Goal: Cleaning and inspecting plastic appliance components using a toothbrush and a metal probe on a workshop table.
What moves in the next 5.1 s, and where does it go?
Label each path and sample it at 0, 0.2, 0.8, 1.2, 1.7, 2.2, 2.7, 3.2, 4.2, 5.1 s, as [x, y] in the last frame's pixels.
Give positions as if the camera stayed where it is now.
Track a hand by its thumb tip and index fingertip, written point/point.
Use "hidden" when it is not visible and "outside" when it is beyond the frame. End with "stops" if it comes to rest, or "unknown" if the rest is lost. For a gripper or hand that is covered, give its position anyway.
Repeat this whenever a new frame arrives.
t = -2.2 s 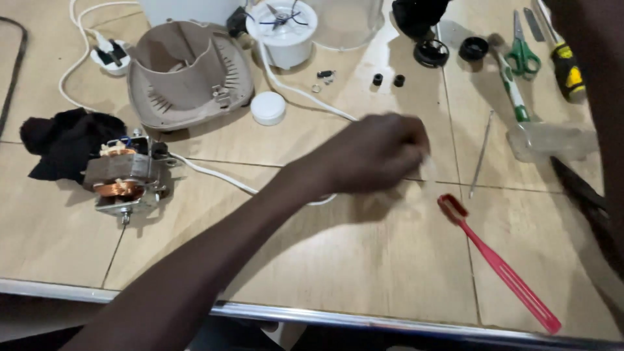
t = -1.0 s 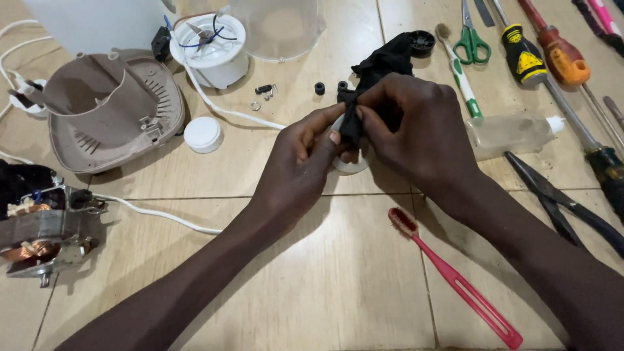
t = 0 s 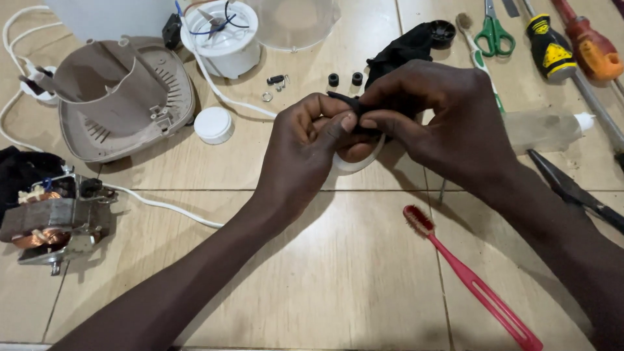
translucent white gasket ring: [358, 146] [354, 146] [328, 116] [357, 138] [358, 140] [354, 140] [361, 131] [354, 133] [356, 128] [361, 128]
black cloth: [398, 60] [393, 67] [385, 112] [395, 89] [389, 97] [385, 101] [395, 103] [390, 108] [391, 107] [394, 102]
left hand: [353, 115]/[354, 118] [353, 111]/[356, 119] [319, 85]/[319, 93] [345, 105]/[364, 85] [359, 121]/[367, 83] [349, 124]/[354, 82] [352, 126]/[362, 78] [350, 130]/[351, 76] [357, 120]/[356, 78] [358, 123]/[375, 82]
right hand: [361, 117]/[366, 99] [367, 119]/[370, 108] [389, 110]/[395, 105] [362, 114]/[363, 96] [361, 110]/[366, 100] [359, 111]/[358, 98] [375, 95]/[379, 83] [362, 110]/[361, 100] [379, 100]/[381, 87] [382, 92]/[387, 83]

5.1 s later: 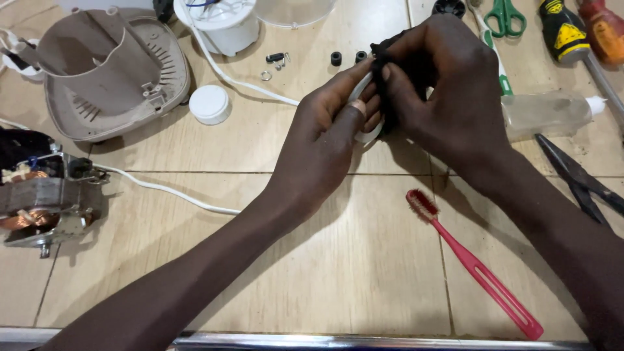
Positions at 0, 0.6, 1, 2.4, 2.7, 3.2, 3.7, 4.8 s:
translucent white gasket ring: [365, 107] [361, 111] [363, 113] [364, 97] [369, 101] [356, 87] [361, 103] [349, 66]
black cloth: [400, 80] [393, 85] [398, 81] [397, 84] [397, 89] stops
left hand: [362, 101]/[380, 57] [353, 106]/[367, 65] [358, 106]/[373, 55] [363, 101]/[380, 51] [361, 101]/[378, 49] [348, 79]/[369, 34] [363, 81]/[386, 69] [333, 52]/[359, 16]
right hand: [387, 69]/[393, 59] [390, 71]/[388, 53] [380, 78]/[387, 68] [384, 75]/[390, 62] [394, 70]/[407, 63] [400, 70]/[408, 59] [401, 69]/[397, 56] [404, 69]/[413, 59]

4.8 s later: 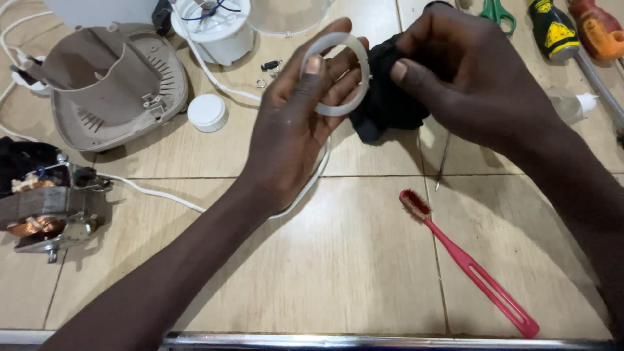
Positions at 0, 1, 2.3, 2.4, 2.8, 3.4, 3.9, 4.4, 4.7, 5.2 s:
translucent white gasket ring: [335, 74] [337, 91] [330, 84] [328, 85] [329, 87] [331, 90] [345, 96] [355, 107] [356, 114] [334, 89]
black cloth: [388, 98] [382, 102] [376, 118] [370, 121] [370, 127] [374, 122] [395, 98] [399, 92] [379, 99] [383, 104]
left hand: [317, 62]/[344, 26] [330, 68]/[360, 48] [312, 64]/[350, 49] [314, 66]/[349, 51] [314, 67]/[351, 54] [322, 71]/[356, 59] [336, 80]/[364, 77] [359, 99]/[380, 93] [364, 109]/[368, 122] [333, 83]/[352, 41]
right hand: [391, 74]/[400, 64] [378, 91]/[386, 81] [362, 102]/[344, 100] [358, 96]/[338, 104] [357, 112]/[336, 117] [356, 108]/[348, 104] [402, 72]/[380, 68] [390, 65]/[383, 58] [376, 82]/[369, 74] [396, 78]/[405, 68]

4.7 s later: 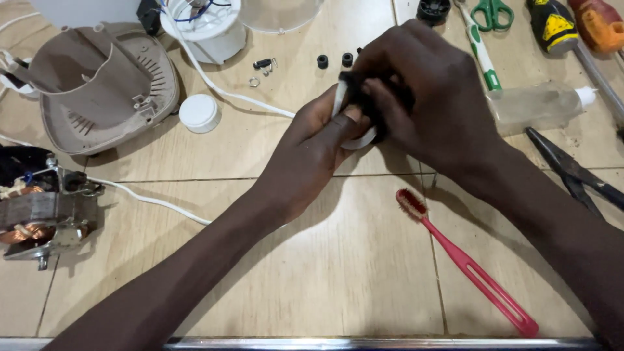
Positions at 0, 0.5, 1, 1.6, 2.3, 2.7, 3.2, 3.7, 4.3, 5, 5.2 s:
translucent white gasket ring: [353, 113] [329, 88] [332, 89] [322, 91] [348, 129] [353, 130] [344, 122] [347, 127] [356, 128] [353, 137] [349, 127]
black cloth: [376, 98] [381, 101] [378, 105] [368, 110] [369, 97] [373, 100] [366, 110] [372, 105] [381, 102] [376, 105] [369, 94]
left hand: [361, 108]/[365, 121] [329, 82]/[348, 37] [305, 60]/[357, 46] [294, 50]/[336, 48] [347, 87]/[347, 94] [349, 82]/[349, 86] [328, 72]/[331, 71] [349, 86]/[350, 99] [355, 91]/[351, 103] [360, 91]/[352, 112] [340, 72]/[336, 107]
right hand: [373, 79]/[365, 71] [394, 76]/[403, 64] [326, 132]/[331, 106] [354, 87]/[369, 73] [361, 94]/[371, 88] [376, 109]/[359, 84] [385, 115]/[372, 97] [382, 116]/[369, 90] [375, 101]/[376, 80] [393, 102]/[382, 82] [372, 102]/[376, 78]

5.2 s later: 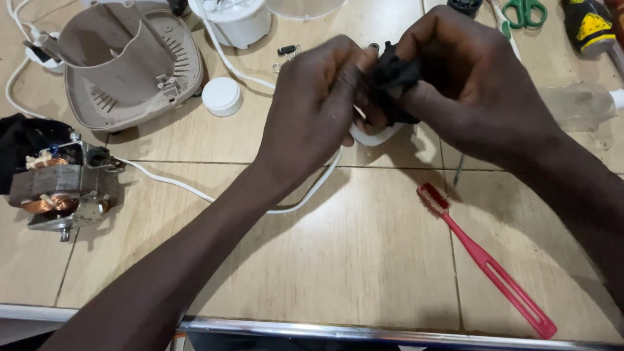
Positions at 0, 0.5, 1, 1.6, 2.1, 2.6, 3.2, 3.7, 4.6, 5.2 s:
translucent white gasket ring: [374, 111] [379, 105] [364, 81] [374, 92] [384, 111] [334, 49] [356, 47] [355, 54] [348, 38] [73, 277]
black cloth: [395, 80] [397, 92] [391, 82] [393, 84] [401, 90] [393, 89] [421, 73] [433, 63] [410, 70] [416, 78]
left hand: [371, 53]/[361, 90] [379, 74]/[372, 76] [347, 33]/[361, 67] [365, 47]/[364, 69] [379, 80]/[381, 71] [311, 19]/[326, 34] [339, 52]/[357, 23] [336, 57]/[358, 27] [332, 52]/[358, 25] [57, 316]/[69, 265]
right hand: [397, 89]/[404, 63] [420, 93]/[410, 66] [411, 90]/[403, 60] [407, 89]/[404, 58] [421, 92]/[410, 63] [427, 78]/[416, 49] [438, 60]/[419, 41] [451, 55]/[422, 38] [392, 116]/[385, 101] [395, 120]/[386, 101]

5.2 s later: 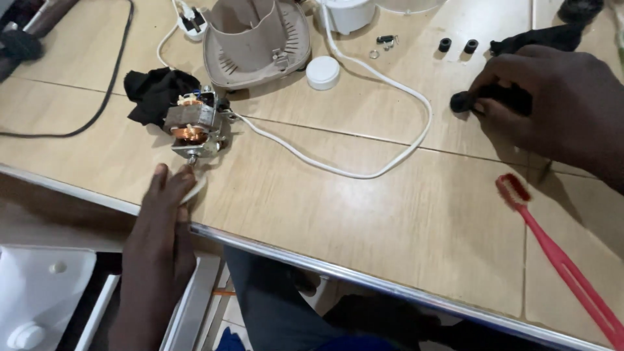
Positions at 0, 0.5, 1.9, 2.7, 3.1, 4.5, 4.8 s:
black cloth: [517, 68] [520, 63] [602, 67] [548, 100] stops
round black plastic coupler: [579, 10] [579, 10] [579, 10] outside [561, 109] [524, 97] [520, 99]
black spoked plastic wheel: hidden hidden [485, 75] [464, 65] [454, 60] stops
left hand: [178, 214]/[192, 179] [191, 208]/[187, 166] [478, 95]/[496, 42] [587, 29]/outside [551, 149]/[577, 87] [511, 128]/[536, 79] [506, 126]/[522, 85]
right hand: [482, 111]/[476, 92] [488, 118]/[471, 102] outside outside outside [574, 65]/[558, 59] [547, 104]/[532, 93]

